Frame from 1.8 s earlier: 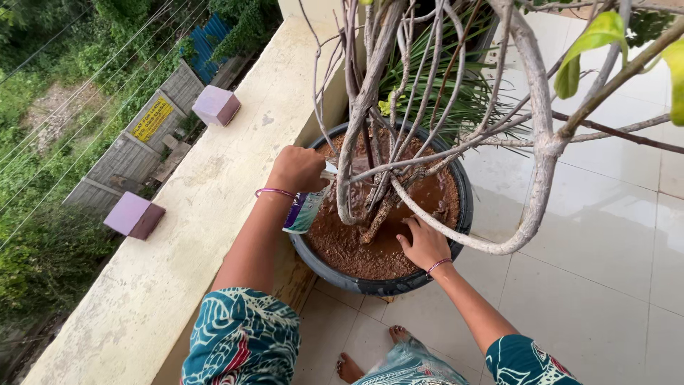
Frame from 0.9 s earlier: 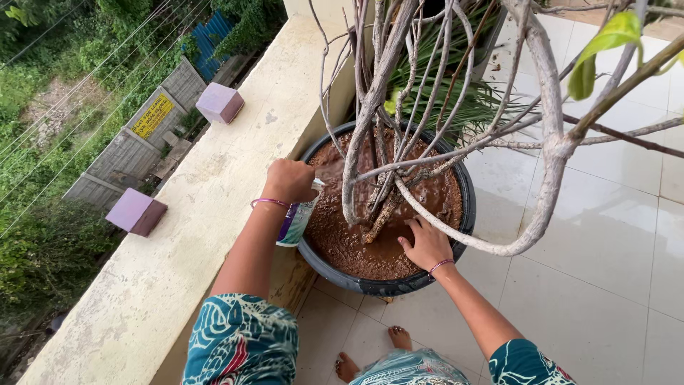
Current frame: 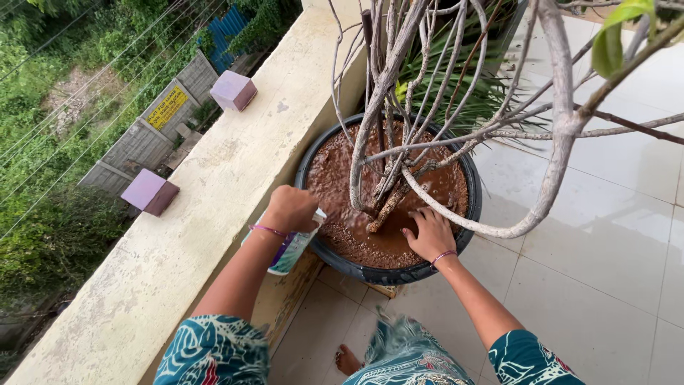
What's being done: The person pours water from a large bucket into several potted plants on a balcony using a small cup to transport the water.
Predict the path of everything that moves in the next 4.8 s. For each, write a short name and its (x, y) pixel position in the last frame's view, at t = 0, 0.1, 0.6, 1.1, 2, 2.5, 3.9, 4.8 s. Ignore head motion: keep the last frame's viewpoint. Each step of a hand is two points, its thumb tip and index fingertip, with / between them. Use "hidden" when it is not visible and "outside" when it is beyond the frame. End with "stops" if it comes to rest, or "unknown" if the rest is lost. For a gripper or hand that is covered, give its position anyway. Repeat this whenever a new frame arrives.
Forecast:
small white plastic cup with teal and purple label: (292, 244) (294, 250) (298, 258) (306, 260) (356, 272) (385, 233) (366, 260) (369, 319)
left hand: (309, 223)/(297, 218) (311, 231)/(300, 225) (323, 242)/(320, 234) (333, 245)/(335, 234) (391, 265)/(382, 253) (435, 252)/(432, 234) (410, 260)/(398, 254) (395, 341)/(376, 346)
right hand: (406, 230)/(414, 214) (405, 231)/(414, 215) (405, 230)/(412, 215) (406, 229)/(411, 215) (410, 218)/(406, 214) (426, 202)/(416, 202) (413, 204)/(402, 201) (427, 229)/(418, 219)

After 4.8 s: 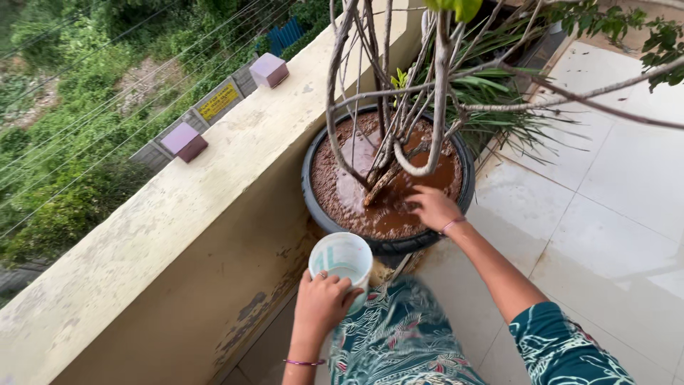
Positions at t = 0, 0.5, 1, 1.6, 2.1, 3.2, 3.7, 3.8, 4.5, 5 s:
small white plastic cup with teal and purple label: (341, 268) (367, 331) (478, 328) outside outside outside outside outside outside outside
left hand: (360, 291)/(343, 293) (388, 353)/(371, 356) (502, 359)/(486, 356) outside outside outside outside outside outside/(564, 8) outside/(539, 3)
right hand: (415, 209)/(408, 200) (415, 247)/(407, 222) (507, 334)/(487, 304) outside outside outside outside outside outside outside

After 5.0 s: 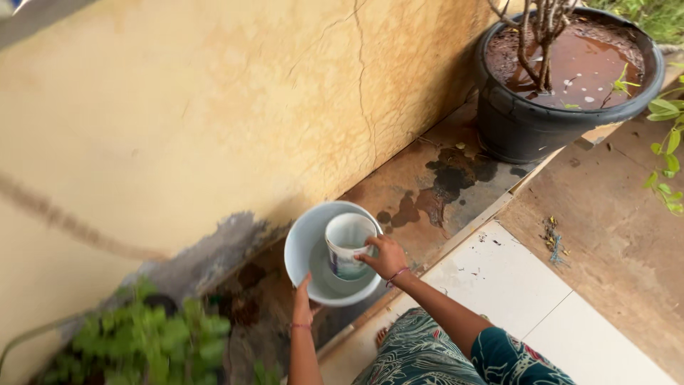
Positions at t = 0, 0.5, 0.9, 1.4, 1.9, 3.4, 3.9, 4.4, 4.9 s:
small white plastic cup with teal and purple label: (349, 245) (369, 242) (452, 270) outside outside outside hidden hidden hidden
large white bucket with yellow label: (331, 255) (349, 246) (445, 257) outside outside outside outside outside outside
left hand: (309, 268)/(316, 271) (326, 278)/(314, 271) (407, 260)/(389, 249) outside/(644, 303) outside outside outside outside outside
right hand: (358, 258)/(368, 247) (381, 258)/(383, 246) (462, 282)/(475, 278) outside outside outside unknown

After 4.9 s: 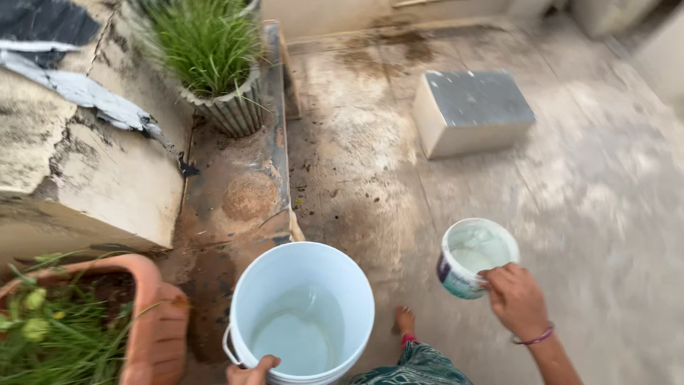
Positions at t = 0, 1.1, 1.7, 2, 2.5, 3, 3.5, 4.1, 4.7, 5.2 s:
small white plastic cup with teal and purple label: (476, 258) (257, 27) (233, 16) (239, 19) (245, 18) (246, 11) (248, 5) (249, 0) (249, 10) (236, 17)
large white bucket with yellow label: (301, 313) (243, 165) (241, 169) (238, 165) (235, 159) (235, 158) (236, 152) (236, 155) (237, 151) (236, 146)
left hand: (273, 363)/(267, 355) (232, 188)/(220, 202) (219, 191)/(216, 210) (210, 186)/(208, 207) (205, 179)/(203, 199) (203, 175)/(201, 196) (204, 168)/(203, 189) (204, 171)/(201, 192) (204, 165)/(201, 187) (204, 161)/(202, 181)
right hand: (488, 289)/(482, 283) (275, 27)/(270, 29) (234, 14)/(226, 18) (237, 17)/(229, 23) (243, 17)/(234, 26) (244, 15)/(236, 24) (248, 7)/(241, 18) (248, 5)/(240, 14) (250, 16)/(247, 23) (246, 16)/(239, 22)

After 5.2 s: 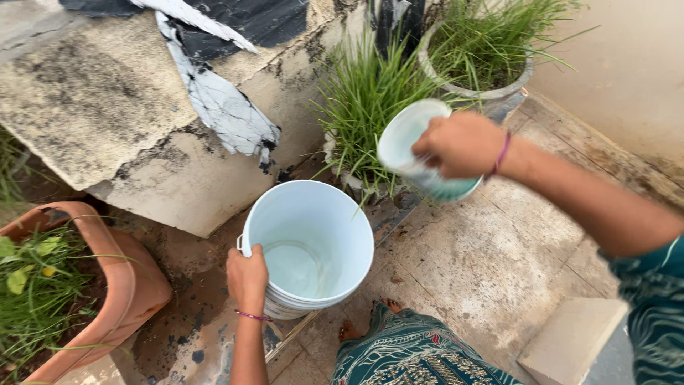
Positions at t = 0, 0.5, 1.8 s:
small white plastic cup with teal and purple label: (427, 152) (307, 273) (336, 224)
large white bucket with yellow label: (306, 247) (322, 254) (315, 252)
left hand: (255, 247)/(243, 255) (276, 240)/(262, 257) (267, 246)/(255, 255)
right hand: (439, 163)/(424, 159) (301, 258)/(300, 248) (358, 248)/(356, 245)

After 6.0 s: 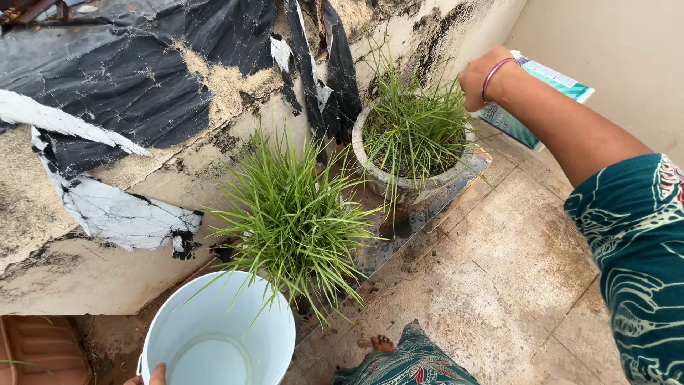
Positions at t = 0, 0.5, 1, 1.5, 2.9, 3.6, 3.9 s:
small white plastic cup with teal and purple label: (531, 102) (507, 122) (384, 351) (444, 344) (504, 147) (511, 122) (501, 106)
large white bucket with yellow label: (218, 337) (232, 343) (325, 377) (483, 376) (411, 243) stops
left hand: (177, 360)/(154, 371) (191, 377)/outside outside (452, 355)/(418, 332) (364, 226)/(350, 226) (363, 226)/(354, 232) (362, 229)/(353, 237)
right hand: (479, 100)/(482, 96) (472, 123)/(478, 118) (381, 351)/(379, 330) (441, 324)/(430, 316) (492, 140)/(486, 130) (500, 111)/(488, 106) (493, 93)/(486, 92)

